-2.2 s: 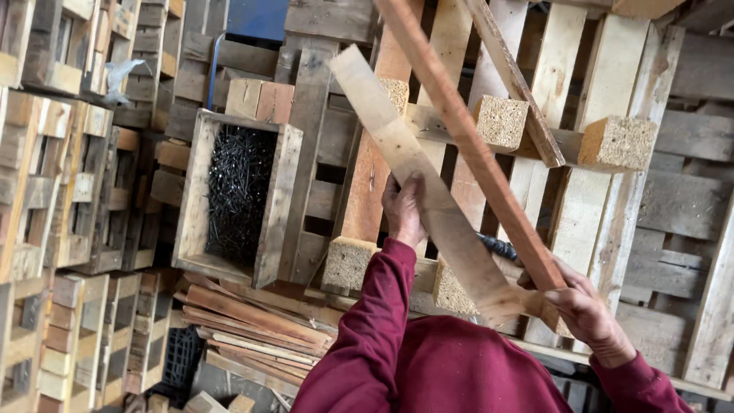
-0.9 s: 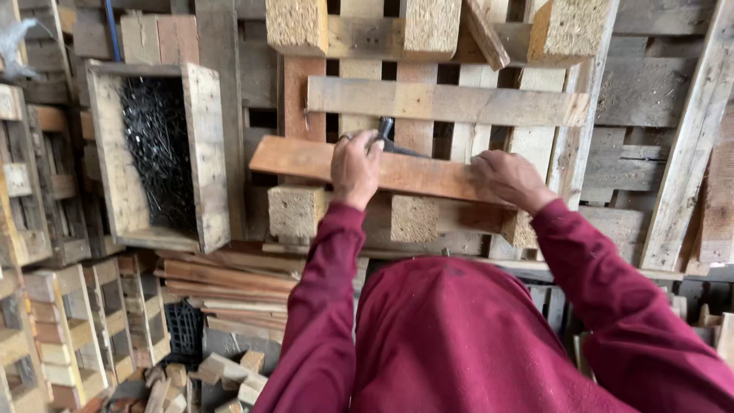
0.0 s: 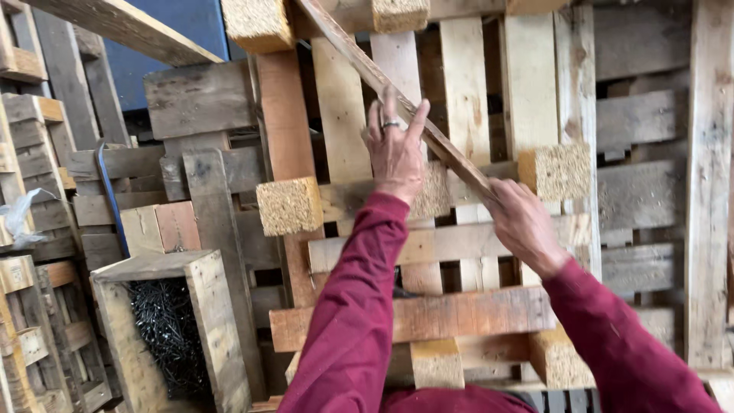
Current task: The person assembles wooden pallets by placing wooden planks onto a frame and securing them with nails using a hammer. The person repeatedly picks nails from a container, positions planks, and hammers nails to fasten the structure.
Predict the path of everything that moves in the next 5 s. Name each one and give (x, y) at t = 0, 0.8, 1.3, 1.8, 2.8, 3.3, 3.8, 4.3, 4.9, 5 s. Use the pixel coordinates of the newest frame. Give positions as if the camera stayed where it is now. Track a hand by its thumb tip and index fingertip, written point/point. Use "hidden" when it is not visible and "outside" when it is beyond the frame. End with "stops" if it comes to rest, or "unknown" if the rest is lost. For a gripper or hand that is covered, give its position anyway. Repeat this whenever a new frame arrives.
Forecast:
pale smooth wooden plank: (450, 242) (446, 250) (439, 253) (410, 192) (388, 192) (412, 196) (397, 196) (388, 191) (409, 153) (409, 153)
reddish-brown wooden plank: (413, 318) (413, 318) (413, 318) (413, 318) (413, 318) (413, 318) (413, 318) (413, 318) (413, 318) (398, 296)
left hand: (414, 137)/(429, 105) (390, 267)/(382, 239) (361, 282)/(359, 242) (329, 231)/(316, 174) (482, 157)/(470, 163) (470, 223)/(464, 167) (513, 221)/(513, 162) (519, 206)/(534, 159) (431, 271)/(415, 251) (372, 296)/(344, 284)
right hand: (494, 202)/(492, 184) (539, 252)/(548, 232) (589, 239)/(591, 230) (583, 175)/(583, 166) (490, 310)/(487, 309) (575, 196)/(574, 191) (574, 194)/(571, 191) (567, 193)/(565, 187) (510, 249)/(511, 236) (478, 285)/(479, 266)

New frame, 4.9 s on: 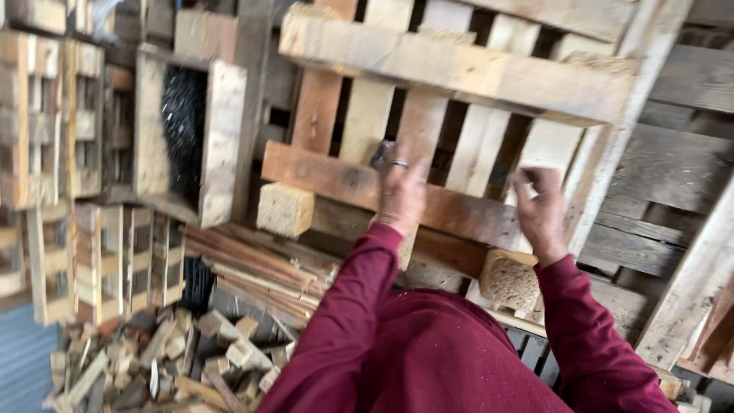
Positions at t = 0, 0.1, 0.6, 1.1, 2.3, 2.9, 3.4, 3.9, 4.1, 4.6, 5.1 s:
reddish-brown wooden plank: (390, 195) (387, 192) (434, 143) (407, 115) (416, 132) stops
handful of dark nails: hidden hidden hidden hidden (213, 166) (176, 156) (198, 157) (194, 149) (200, 142) (267, 168) (386, 234)
left hand: (426, 171)/(419, 142) (363, 175)/(343, 155) (334, 197)/(335, 187) (272, 179)/(268, 168) (176, 198)/(171, 194) (149, 162)/(160, 155) (189, 151)/(200, 144) (186, 138)/(200, 128) (173, 138)/(193, 127) (256, 141)/(278, 136) (384, 208)/(400, 216)
right hand: (513, 177)/(520, 168) (466, 204)/(475, 187) (497, 161)/(506, 156) (419, 150)/(420, 136) (212, 173)/(209, 159) (190, 158)/(198, 154) (183, 156)/(186, 152) (182, 148)/(172, 130) (196, 136)/(202, 131) (333, 179)/(335, 179) (430, 227)/(429, 225)

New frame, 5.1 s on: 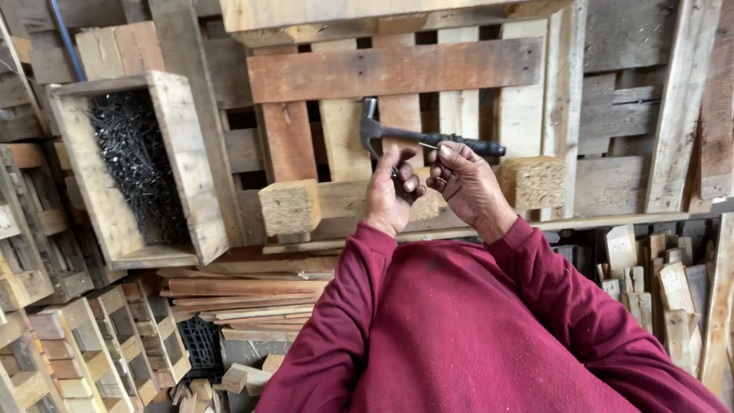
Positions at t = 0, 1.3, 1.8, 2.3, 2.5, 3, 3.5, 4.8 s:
claw hammer with black grip: (422, 138) (521, 101) (564, 76) (612, 50) (639, 34) outside outside (595, 47)
handful of dark nails: (401, 177) outside outside outside outside outside outside outside
left hand: (392, 150)/(408, 154) outside outside outside outside outside outside outside
right hand: (445, 149)/(441, 149) (526, 152)/(523, 150) (563, 127)/(562, 133) (587, 110)/(583, 119) (612, 102)/(599, 112) (712, 73)/(684, 80) outside (583, 96)/(580, 104)

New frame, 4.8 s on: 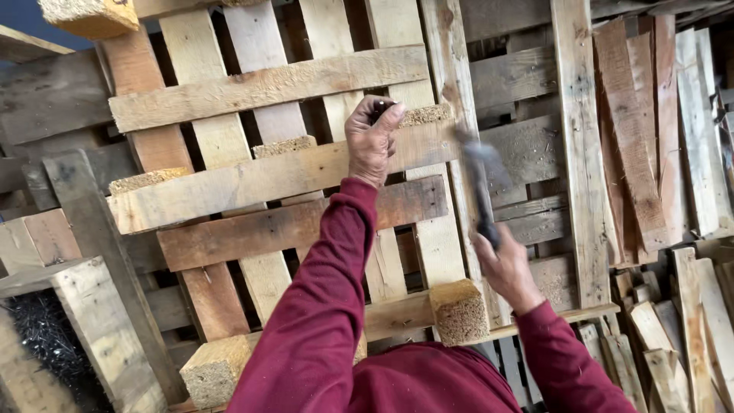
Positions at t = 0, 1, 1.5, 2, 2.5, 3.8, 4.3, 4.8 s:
claw hammer with black grip: (482, 189) (470, 195) (534, 164) (578, 149) (620, 176) (437, 185) (278, 213) (274, 216)
handful of dark nails: (378, 110) (404, 135) (407, 131) (358, 107) (359, 108) (335, 178) (142, 207) (160, 185)
left hand: (400, 108)/(395, 114) (422, 132)/(418, 130) (420, 125)/(415, 129) (364, 100)/(369, 100) (360, 103)/(368, 105) (316, 151)/(331, 149) (151, 191)/(156, 190) (177, 174)/(170, 165)
right hand: (480, 234)/(482, 234) (469, 248)/(466, 254) (530, 227)/(506, 227) (570, 270)/(535, 244) (585, 240)/(558, 244) (439, 223)/(444, 232) (290, 248)/(306, 245) (283, 261)/(297, 260)

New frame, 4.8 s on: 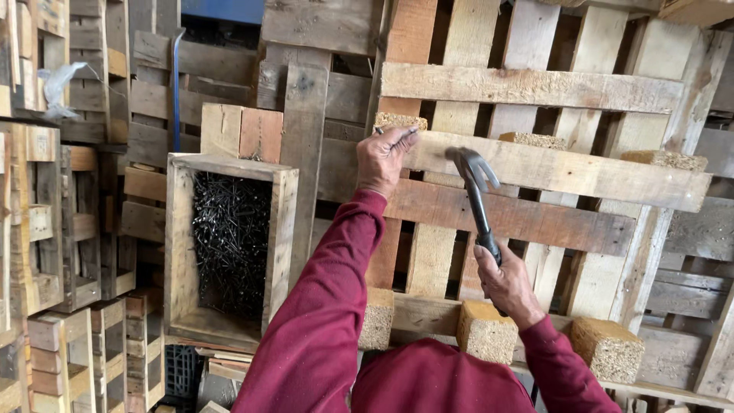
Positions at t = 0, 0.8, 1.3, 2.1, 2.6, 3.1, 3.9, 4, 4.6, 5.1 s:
claw hammer with black grip: (478, 206) (496, 202) (510, 169) (663, 277) (690, 265) (551, 198) (466, 157) (480, 157) (473, 198) (472, 206)
handful of dark nails: (396, 139) (342, 117) (369, 126) (356, 134) (355, 131) (352, 126) (358, 158) (366, 166) (367, 156) (373, 150)
left hand: (417, 135)/(417, 126) (354, 97)/(359, 111) (377, 107)/(372, 126) (356, 123)/(349, 122) (349, 122)/(344, 112) (349, 117)/(344, 108) (340, 139)/(344, 134) (347, 144)/(352, 140) (368, 141)/(369, 145) (384, 139)/(380, 135)
right hand: (478, 251)/(477, 254) (486, 256)/(481, 256) (505, 211)/(490, 231) (667, 308)/(595, 246) (617, 266)/(581, 236) (664, 237)/(642, 214) (476, 214)/(476, 221) (488, 223)/(485, 226) (468, 245)/(471, 246) (472, 247)/(472, 249)

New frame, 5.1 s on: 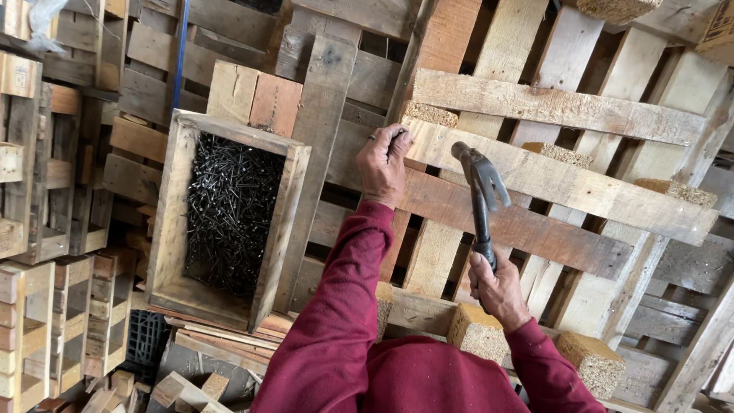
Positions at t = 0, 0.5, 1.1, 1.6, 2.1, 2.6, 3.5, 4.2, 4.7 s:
claw hammer with black grip: (481, 212) (475, 209) (485, 191) (485, 177) (568, 158) (559, 138) (457, 185) (653, 286) (629, 276)
handful of dark nails: (395, 141) (402, 151) (398, 145) (374, 144) (373, 148) (367, 146) (371, 192) (547, 178) (551, 178)
left hand: (408, 132)/(404, 127) (419, 143)/(415, 138) (400, 129)/(400, 126) (372, 123)/(376, 121) (368, 126)/(369, 121) (366, 123)/(364, 119) (360, 175)/(367, 178) (566, 184)/(566, 175) (572, 182)/(579, 174)
right hand: (475, 253)/(473, 255) (472, 250)/(470, 254) (493, 245)/(488, 247) (495, 241)/(488, 240) (557, 222)/(540, 225) (550, 209)/(537, 219) (475, 224)/(480, 232) (601, 319)/(594, 308) (603, 323)/(581, 314)

